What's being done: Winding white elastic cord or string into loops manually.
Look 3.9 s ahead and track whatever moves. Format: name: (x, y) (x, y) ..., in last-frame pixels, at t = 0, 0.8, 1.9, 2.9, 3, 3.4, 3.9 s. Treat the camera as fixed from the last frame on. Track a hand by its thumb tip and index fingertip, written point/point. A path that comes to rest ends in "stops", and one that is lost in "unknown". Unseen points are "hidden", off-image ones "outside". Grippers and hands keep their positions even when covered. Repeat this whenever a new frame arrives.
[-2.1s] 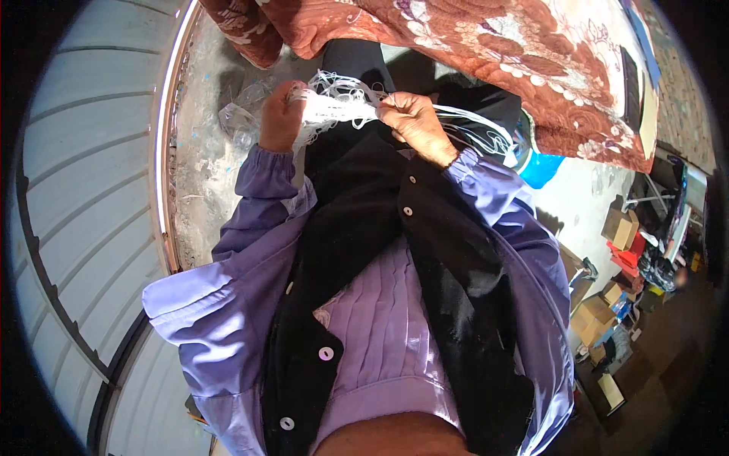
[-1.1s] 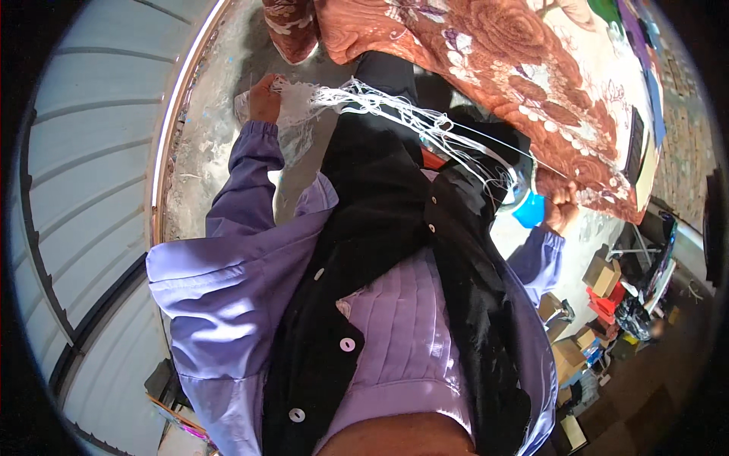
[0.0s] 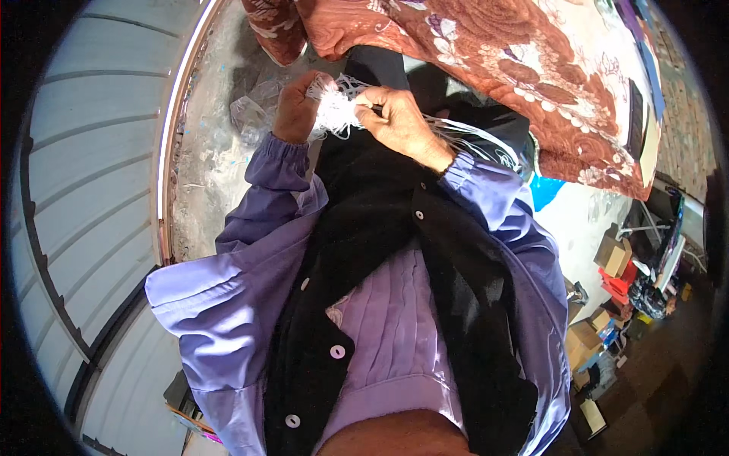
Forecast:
tangled bundle of white cords: (339, 109) (369, 111) (356, 106) (353, 103) (355, 106) (356, 101) (360, 102)
left hand: (326, 85)/(332, 86) (359, 112)/(360, 103) (326, 101)/(333, 96) (339, 87)/(344, 85) (346, 92)/(351, 89) (325, 82)/(317, 76) (346, 98)/(353, 98)
right hand: (362, 110)/(364, 107) (389, 111)/(382, 106) (386, 112)/(384, 107) (372, 111)/(368, 96) (375, 110)/(373, 100) stops

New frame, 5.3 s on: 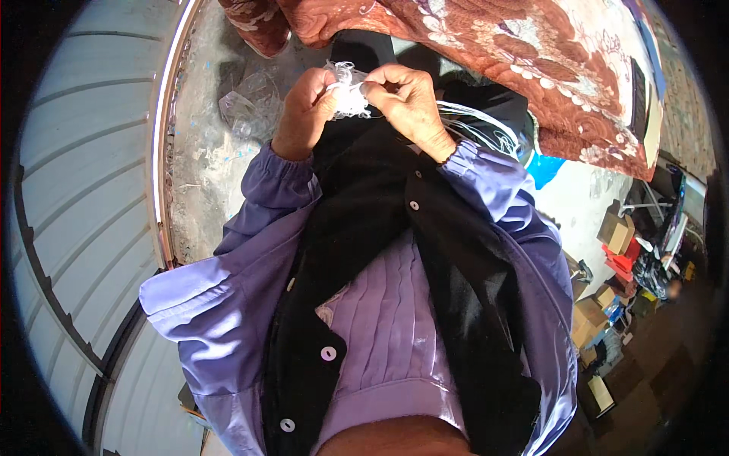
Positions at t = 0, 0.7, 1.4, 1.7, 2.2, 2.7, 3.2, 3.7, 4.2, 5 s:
tangled bundle of white cords: (349, 93) (349, 96) (356, 105) (349, 100) (355, 94) (359, 91) (288, 79) (342, 78) (338, 83) (343, 89)
single white cord: hidden hidden hidden hidden hidden hidden hidden (408, 43) (472, 90) (424, 164)
left hand: (340, 88)/(341, 83) (336, 82)/(334, 83) (348, 109)/(348, 100) (326, 99)/(333, 86) (248, 90)/(251, 80) (253, 75)/(256, 63) (252, 75)/(257, 63) (226, 77)/(231, 67) (191, 104)/(194, 99) (189, 112)/(192, 111)
right hand: (367, 89)/(366, 91) (373, 94)/(365, 87) (393, 115)/(370, 101) (401, 117)/(377, 104) (522, 137)/(510, 120) (578, 146)/(573, 126) (317, 94)/(308, 81) (479, 55)/(472, 55) (635, 157)/(632, 162) (657, 307)/(658, 303)

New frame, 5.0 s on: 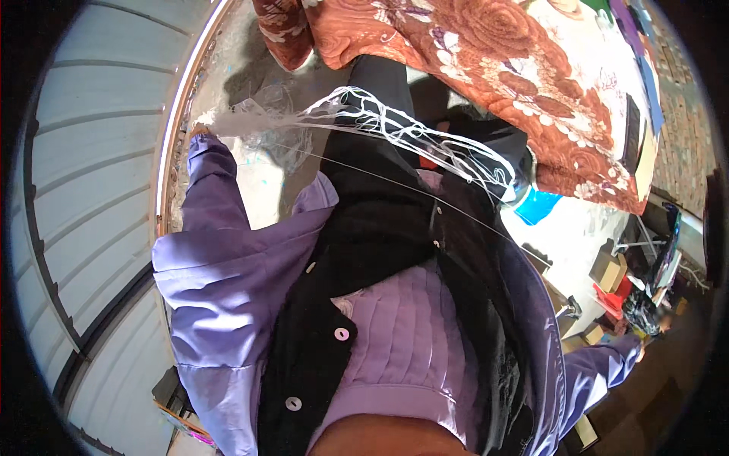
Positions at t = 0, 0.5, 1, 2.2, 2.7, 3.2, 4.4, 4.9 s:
tangled bundle of white cords: (359, 114) (431, 145) stops
single white cord: (427, 195) (430, 190) hidden (529, 134) (514, 137) (520, 133) (510, 133) (512, 136)
left hand: (208, 113)/(211, 112) (359, 61)/(368, 35) outside (500, 124)/(496, 133) (531, 110)/(534, 117) (509, 128)/(514, 140) (498, 139)/(517, 130) (506, 112)/(520, 137)
right hand: (646, 339)/(647, 336) (633, 218)/(629, 208) (643, 240)/(645, 238) (557, 143)/(547, 146) (507, 147)/(498, 154) (523, 141)/(515, 144) (513, 160)/(503, 171) (519, 148)/(510, 150)

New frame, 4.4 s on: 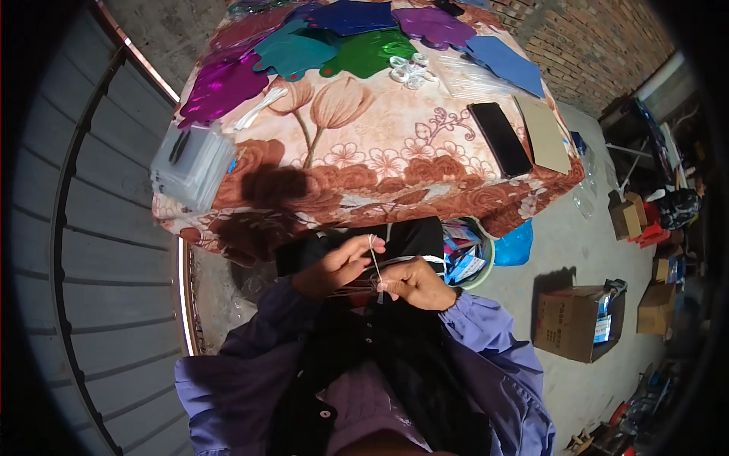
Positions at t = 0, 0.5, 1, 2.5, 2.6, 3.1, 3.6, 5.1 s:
single white cord: (375, 258) (370, 263) (378, 262) (357, 231) (357, 232) (352, 244) (356, 233) (365, 259)
left hand: (366, 270)/(382, 249) (335, 269)/(381, 256) (362, 274)/(381, 259) (346, 229)/(354, 242) (346, 230)/(352, 244) (344, 229)/(355, 222) (349, 236)/(364, 236) (353, 269)/(375, 259)
right hand: (387, 274)/(387, 284) (389, 262)/(382, 268) (389, 247)/(388, 253) (379, 246)/(375, 225) (367, 258)/(360, 221) (356, 260)/(360, 266) (356, 253)/(359, 265) (383, 249)/(384, 257)

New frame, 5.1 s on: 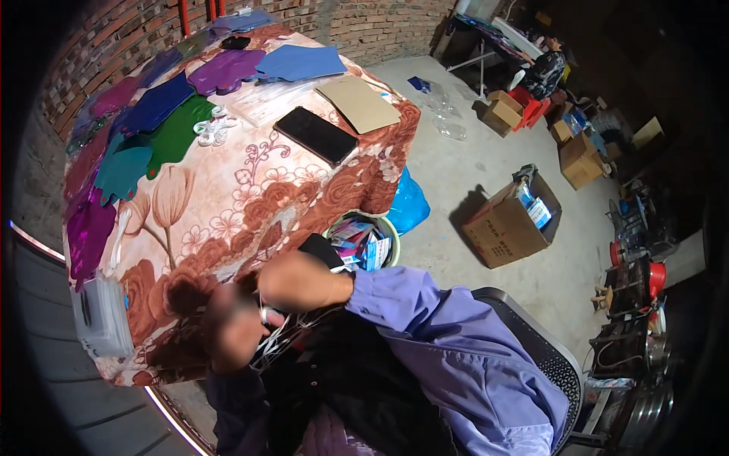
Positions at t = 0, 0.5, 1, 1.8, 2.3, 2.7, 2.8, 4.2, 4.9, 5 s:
single white cord: (264, 315) (247, 309) (250, 312) (245, 299) (224, 294) (262, 343) (244, 303) (255, 308) hidden hidden
left hand: (262, 329)/(273, 308) (246, 315)/(256, 306) (229, 316)/(232, 309) (255, 345)/(253, 320) (241, 331)/(247, 315) (253, 352)/(271, 331) (237, 340)/(254, 316) (250, 312)/(266, 308) (219, 300)/(214, 292) (228, 314)/(225, 307)
right hand: (271, 296)/(277, 302) (268, 304)/(274, 312) (269, 322)/(278, 328) (275, 323)/(283, 326) (272, 321)/(277, 325) (269, 299)/(274, 307) (271, 308)/(277, 314) (267, 311)/(251, 294) (254, 143)/(254, 109) (279, 177)/(278, 164)

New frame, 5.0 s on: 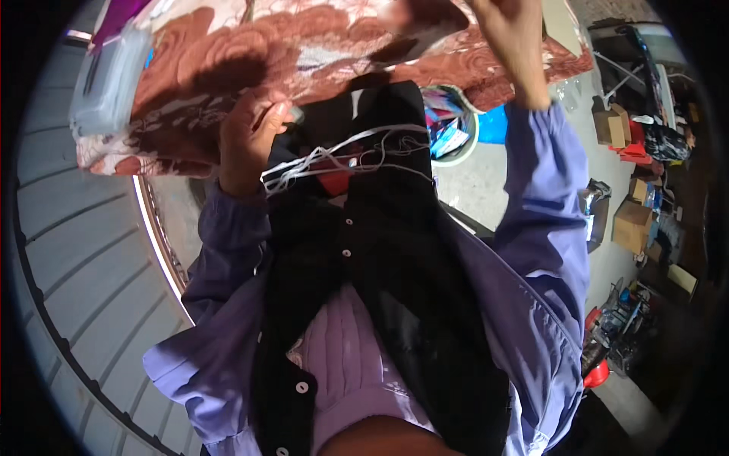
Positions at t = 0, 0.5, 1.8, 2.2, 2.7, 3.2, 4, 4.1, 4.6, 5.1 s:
tangled bundle of white cords: (330, 162) (330, 162) (332, 168) (330, 167) (314, 168) (335, 159) (341, 164) stops
single white cord: hidden hidden hidden hidden hidden (343, 145) (344, 131) (359, 139) (334, 135) (331, 122)
left hand: (281, 110)/(282, 101) (277, 176)/(270, 156) (253, 193)/(245, 185) (219, 187)/(215, 181) (283, 159)/(285, 153) (331, 152)/(331, 141) (251, 129)/(243, 119) (326, 141)/(322, 122) (224, 134)/(219, 124) (259, 123)/(257, 120)
right hand: outside (447, 149)/(448, 145) (438, 156)/(437, 151) (460, 142)/(459, 131) (354, 160)/(344, 158) (354, 141)/(351, 141) (420, 129)/(419, 131) (386, 137)/(384, 137) (420, 140)/(417, 142) (397, 132)/(394, 133)

